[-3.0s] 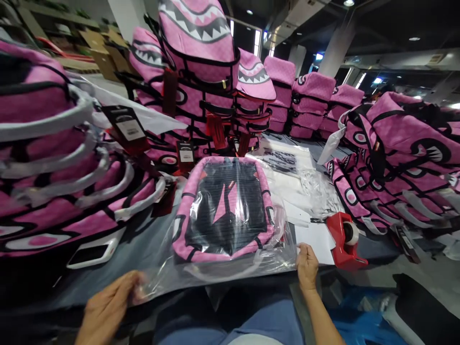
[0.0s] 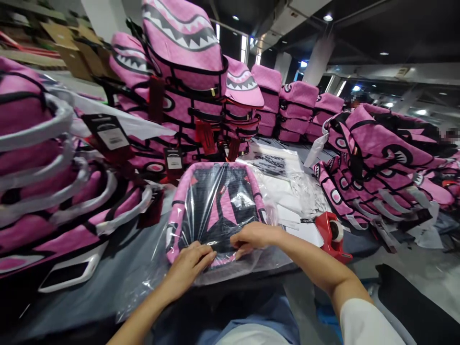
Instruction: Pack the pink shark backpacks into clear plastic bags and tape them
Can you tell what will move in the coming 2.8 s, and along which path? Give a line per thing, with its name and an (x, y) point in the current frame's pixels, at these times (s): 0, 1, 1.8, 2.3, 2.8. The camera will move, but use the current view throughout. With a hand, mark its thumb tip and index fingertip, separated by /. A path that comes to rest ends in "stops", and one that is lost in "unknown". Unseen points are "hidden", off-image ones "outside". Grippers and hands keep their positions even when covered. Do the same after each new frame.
strip of clear tape: hidden hidden (342, 251) (302, 270) (185, 251)
left hand: (217, 251)/(207, 267) (186, 263)/(182, 269) (185, 261)/(183, 267) (185, 260)/(178, 270) (183, 259)/(181, 266)
right hand: (230, 258)/(243, 246) (299, 242)/(301, 240) (345, 242)/(347, 250) (310, 257)/(316, 270) (188, 265)/(190, 252)

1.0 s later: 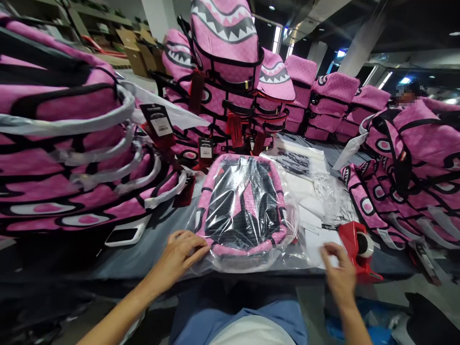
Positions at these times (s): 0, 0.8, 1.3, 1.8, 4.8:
pink shark backpack: (57, 77) (57, 77) (57, 77) (57, 77) (221, 222)
strip of clear tape: hidden (369, 270) (320, 280) (210, 236) hidden
right hand: (322, 251)/(323, 249) (375, 261)/(375, 270) (331, 269)/(336, 284) (212, 249)/(214, 238) (267, 236)/(268, 219)

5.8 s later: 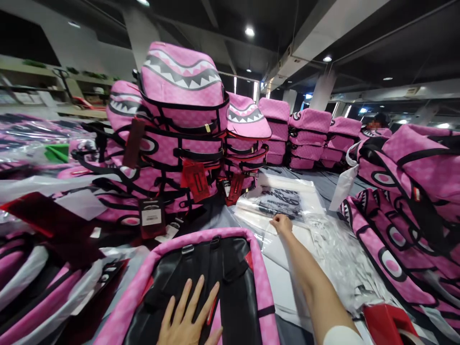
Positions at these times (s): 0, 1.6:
pink shark backpack: (201, 297) outside
clear plastic bag: (280, 203) (233, 327)
right hand: (271, 222)/(272, 224) (275, 283)/(274, 297)

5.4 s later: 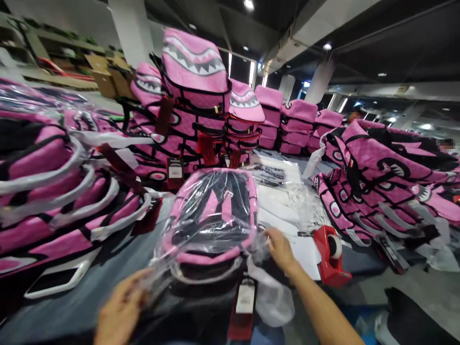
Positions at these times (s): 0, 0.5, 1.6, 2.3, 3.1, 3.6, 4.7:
clear plastic bag: (210, 225) (197, 241) (197, 241) (197, 241) (225, 228) (209, 243) (210, 250)
red and black hang tag: (244, 302) (247, 302) (266, 297) hidden hidden hidden hidden
white tissue sleeve: (273, 297) (261, 273) (266, 282) (260, 334) (249, 256) hidden hidden
right hand: (267, 245)/(264, 245) (265, 291)/(263, 274) (269, 311)/(279, 312) outside (292, 233)/(283, 233) (284, 277)/(287, 270) (287, 275)/(288, 288)

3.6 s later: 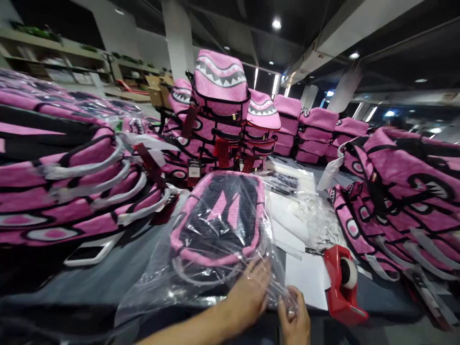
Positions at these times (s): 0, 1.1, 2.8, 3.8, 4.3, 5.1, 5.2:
clear plastic bag: (212, 244) (212, 252) (215, 240) (215, 234) stops
strip of clear tape: hidden hidden hidden hidden hidden (358, 314) (367, 339)
right hand: (283, 298)/(289, 290) (286, 296)/(287, 312) (290, 264)/(287, 272) (294, 266)/(288, 272) (351, 291)/(354, 297) (368, 313)/(370, 323) (368, 326)/(373, 339)

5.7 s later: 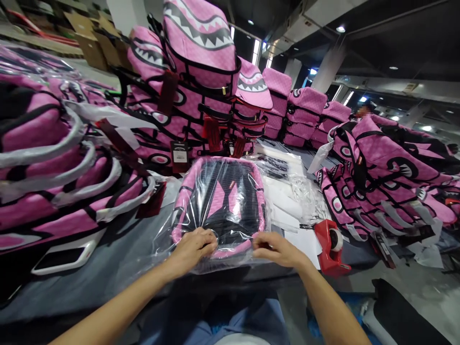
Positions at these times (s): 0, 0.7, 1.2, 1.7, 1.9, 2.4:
strip of clear tape: (250, 245) (231, 242) hidden hidden hidden hidden
strip of clear tape: hidden hidden hidden (340, 256) (344, 264) (265, 253)
left hand: (218, 243)/(209, 256) (211, 250)/(209, 255) (187, 245)/(187, 249) stops
right hand: (251, 256)/(259, 256) (233, 251)/(233, 241) (290, 238)/(289, 229) (342, 251)/(342, 260) (350, 261)/(351, 268) (274, 250)/(274, 266)

